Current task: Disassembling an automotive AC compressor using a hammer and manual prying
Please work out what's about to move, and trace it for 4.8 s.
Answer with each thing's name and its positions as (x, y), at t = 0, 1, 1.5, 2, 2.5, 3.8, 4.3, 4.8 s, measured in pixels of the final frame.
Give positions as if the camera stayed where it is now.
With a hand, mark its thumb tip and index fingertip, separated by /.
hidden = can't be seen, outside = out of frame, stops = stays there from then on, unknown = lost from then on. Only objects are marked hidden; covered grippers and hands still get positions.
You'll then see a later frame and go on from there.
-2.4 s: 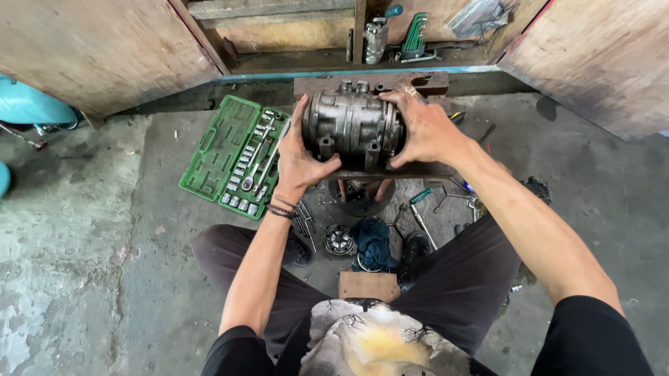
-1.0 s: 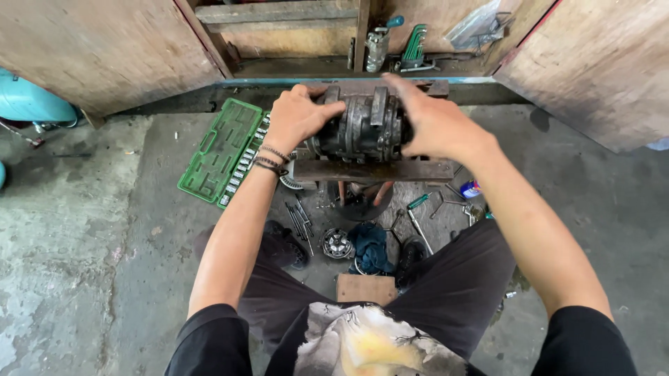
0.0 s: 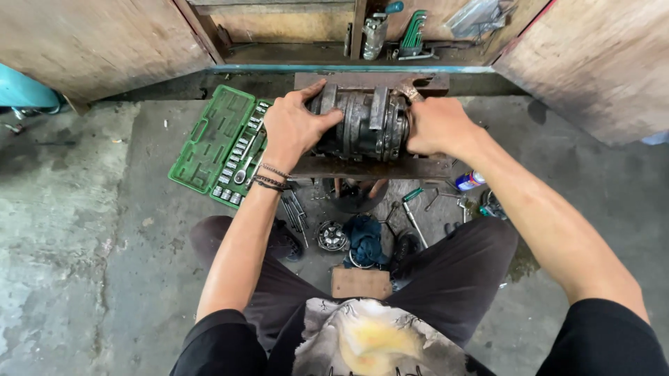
round compressor front housing: (400, 126) (408, 133) (426, 134) (448, 143) (436, 173) (444, 175) stops
right hand: (417, 142)/(427, 131) (422, 147)/(423, 106) (435, 154)/(440, 130) (456, 168)/(461, 146) (446, 191)/(467, 176) (415, 135)/(417, 105) (404, 138)/(407, 103) (384, 167)/(403, 96)

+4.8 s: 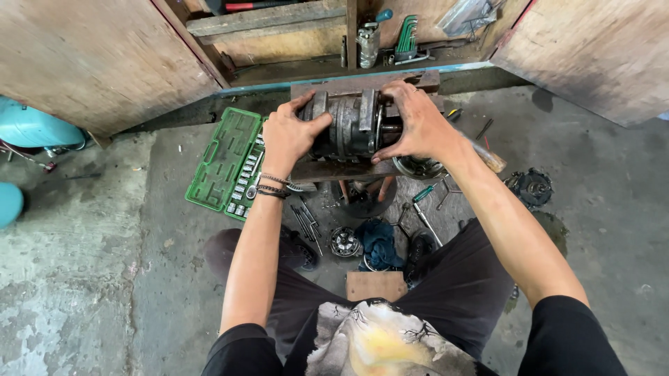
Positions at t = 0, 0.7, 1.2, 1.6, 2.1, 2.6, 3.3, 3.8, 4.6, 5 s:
round metal valve plate: (378, 125) (381, 126) (393, 121) (406, 119) (411, 125) (416, 122) (425, 124) (463, 112) (432, 144) (420, 150)
left hand: (330, 117)/(313, 98) (328, 116)/(313, 97) (326, 117)/(314, 99) (326, 116)/(311, 98) (326, 116)/(312, 98) (328, 115)/(313, 97) (328, 115)/(312, 99) (325, 110)/(310, 98) (318, 108)/(316, 99) (319, 101)/(314, 97)
right hand: (370, 163)/(381, 94) (384, 154)/(385, 100) (388, 149)/(393, 94) (400, 141)/(404, 90) (417, 123)/(403, 91) (420, 113)/(407, 92) (438, 111)/(413, 92) (496, 86)/(459, 67) (417, 138)/(436, 123) (429, 146)/(433, 122)

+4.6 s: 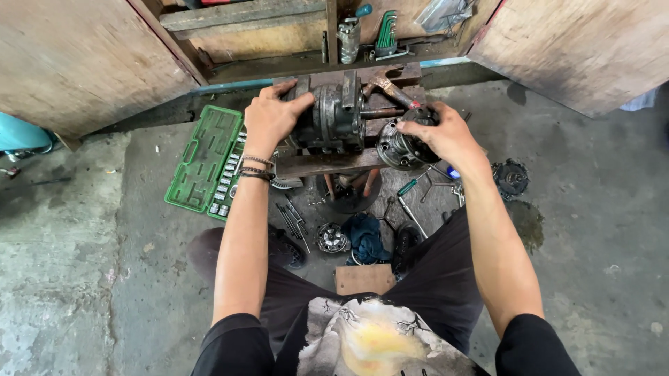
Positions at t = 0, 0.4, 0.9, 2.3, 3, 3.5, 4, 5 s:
grey AC compressor body: (327, 113) (328, 111) (329, 110) (325, 110) (322, 116) (335, 117) (331, 122) (348, 122)
round compressor front housing: (399, 147) (399, 147) (399, 147) (408, 153) (377, 184) (359, 193) (391, 208) (379, 224)
round metal valve plate: (420, 134) (409, 140) (406, 139) (398, 138) (389, 168) (382, 174) (397, 198) (384, 212)
left hand: (306, 100)/(303, 91) (307, 92)/(302, 89) (313, 92)/(297, 88) (303, 90)/(303, 90) (289, 83)/(274, 73) (340, 115)/(307, 63) (333, 143)/(315, 90) (351, 149)/(328, 82)
right hand: (405, 128)/(423, 113) (417, 135)/(421, 112) (416, 130)/(422, 115) (404, 127)/(406, 136) (396, 158)/(385, 175) (382, 159)/(386, 164) (399, 181)/(400, 189) (388, 197)/(392, 201)

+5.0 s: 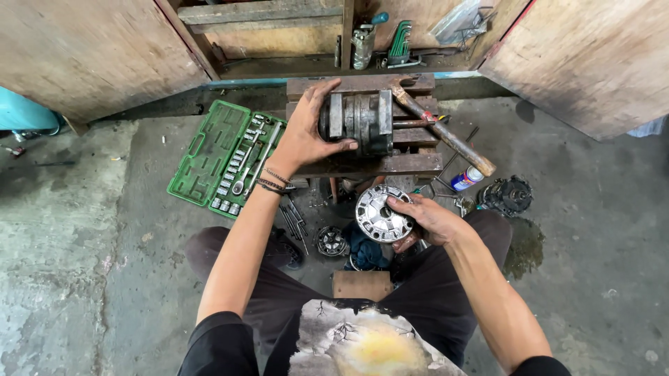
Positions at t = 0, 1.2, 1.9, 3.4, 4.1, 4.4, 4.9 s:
round compressor front housing: (387, 221) (272, 213) (230, 189) (280, 219) stops
round metal valve plate: (385, 213) (256, 197) (214, 184) (265, 223) (263, 222) (262, 219) (244, 217)
left hand: (359, 149)/(342, 80) (240, 194)/(231, 177) (200, 183)/(197, 192) (266, 218)/(260, 214) (272, 206)/(258, 214) (264, 204)/(255, 210) (246, 158)/(253, 165)
right hand: (390, 199)/(393, 203) (247, 199)/(253, 181) (305, 231)/(293, 227) (380, 236)/(365, 243) (385, 225)/(369, 227) (390, 215)/(373, 213) (391, 152)/(404, 120)

